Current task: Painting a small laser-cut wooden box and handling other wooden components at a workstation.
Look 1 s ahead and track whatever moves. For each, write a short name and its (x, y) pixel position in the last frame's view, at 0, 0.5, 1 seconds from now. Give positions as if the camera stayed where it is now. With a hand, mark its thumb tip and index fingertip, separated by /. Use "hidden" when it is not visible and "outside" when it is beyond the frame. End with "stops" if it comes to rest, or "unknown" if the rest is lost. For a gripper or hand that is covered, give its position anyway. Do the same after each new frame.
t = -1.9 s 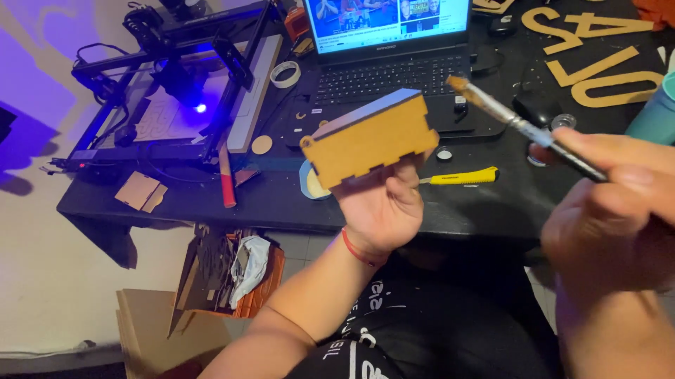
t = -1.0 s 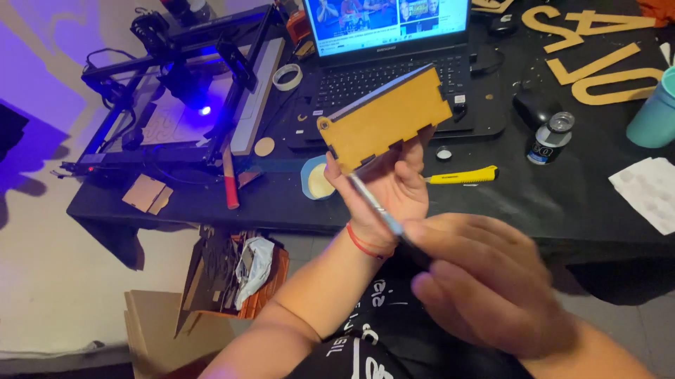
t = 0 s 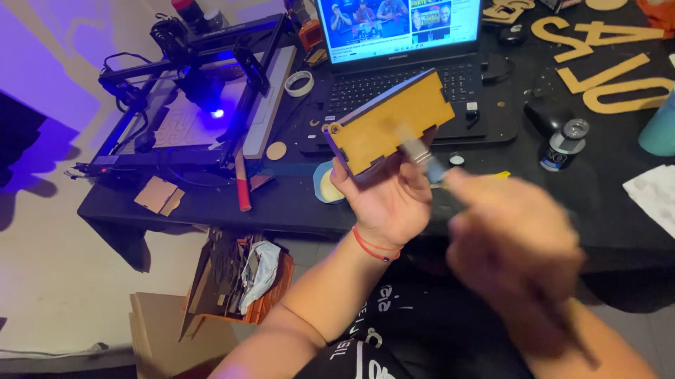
paintbrush with black handle: (438, 172) (453, 152) (479, 134)
left hand: (338, 158)/(394, 115) (334, 159)/(376, 123) (335, 162)/(374, 126)
right hand: (470, 227)/(467, 226) (485, 191)/(503, 232) (517, 167)/(522, 175)

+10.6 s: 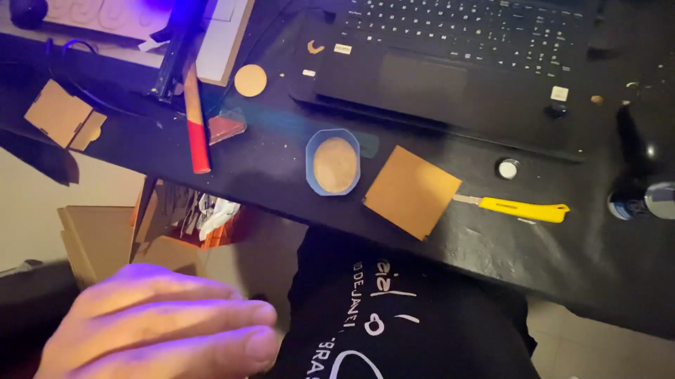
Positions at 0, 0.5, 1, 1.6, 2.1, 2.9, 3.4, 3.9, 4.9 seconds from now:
paintbrush with black handle: hidden hidden hidden (581, 296) (641, 313) outside outside (659, 351) (514, 224)
small blue bowl: (333, 163) (333, 163) (333, 163) (382, 154) (520, 303) outside outside hidden hidden
left hand: (247, 378)/(278, 336) (265, 206)/(271, 206) (343, 217)/(299, 134) (384, 203)/(361, 112) (483, 345)/(574, 248) (663, 242)/outside outside outside (430, 273)/(401, 184)

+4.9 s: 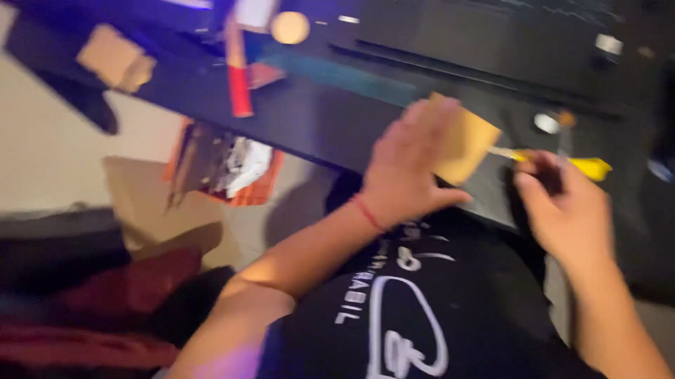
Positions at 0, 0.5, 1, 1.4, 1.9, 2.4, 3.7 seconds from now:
small laser-cut wooden box: (460, 142) (419, 133) (209, 116) (161, 89) (171, 88) stops
paintbrush with black handle: (562, 158) (560, 157) (558, 157) (556, 156) (538, 170) (610, 238) (664, 234)
left hand: (468, 204)/(452, 106) (418, 194)/(375, 102) (231, 164)/(131, 124) (189, 117)/(88, 93) (177, 114)/(160, 105) (388, 159)/(393, 172) (564, 199)/(540, 207)

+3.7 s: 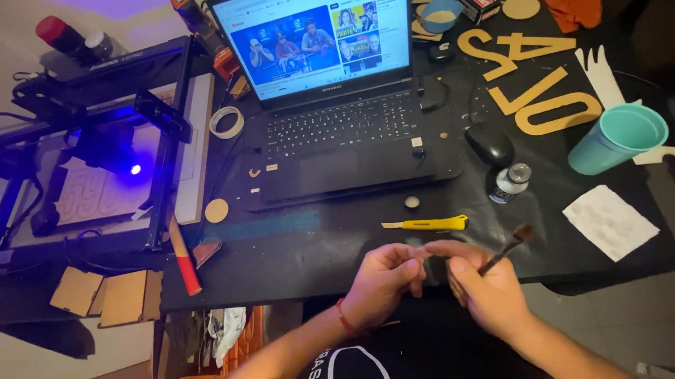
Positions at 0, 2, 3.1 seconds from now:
long notched wooden panel: hidden (512, 100) (620, 90)
small wooden support piece: hidden (430, 172) (337, 334)
left hand: (419, 266)/(417, 274) (393, 305)/(386, 289) (325, 284)/(337, 295)
right hand: (451, 261)/(427, 251) (588, 85)/(565, 66) outside

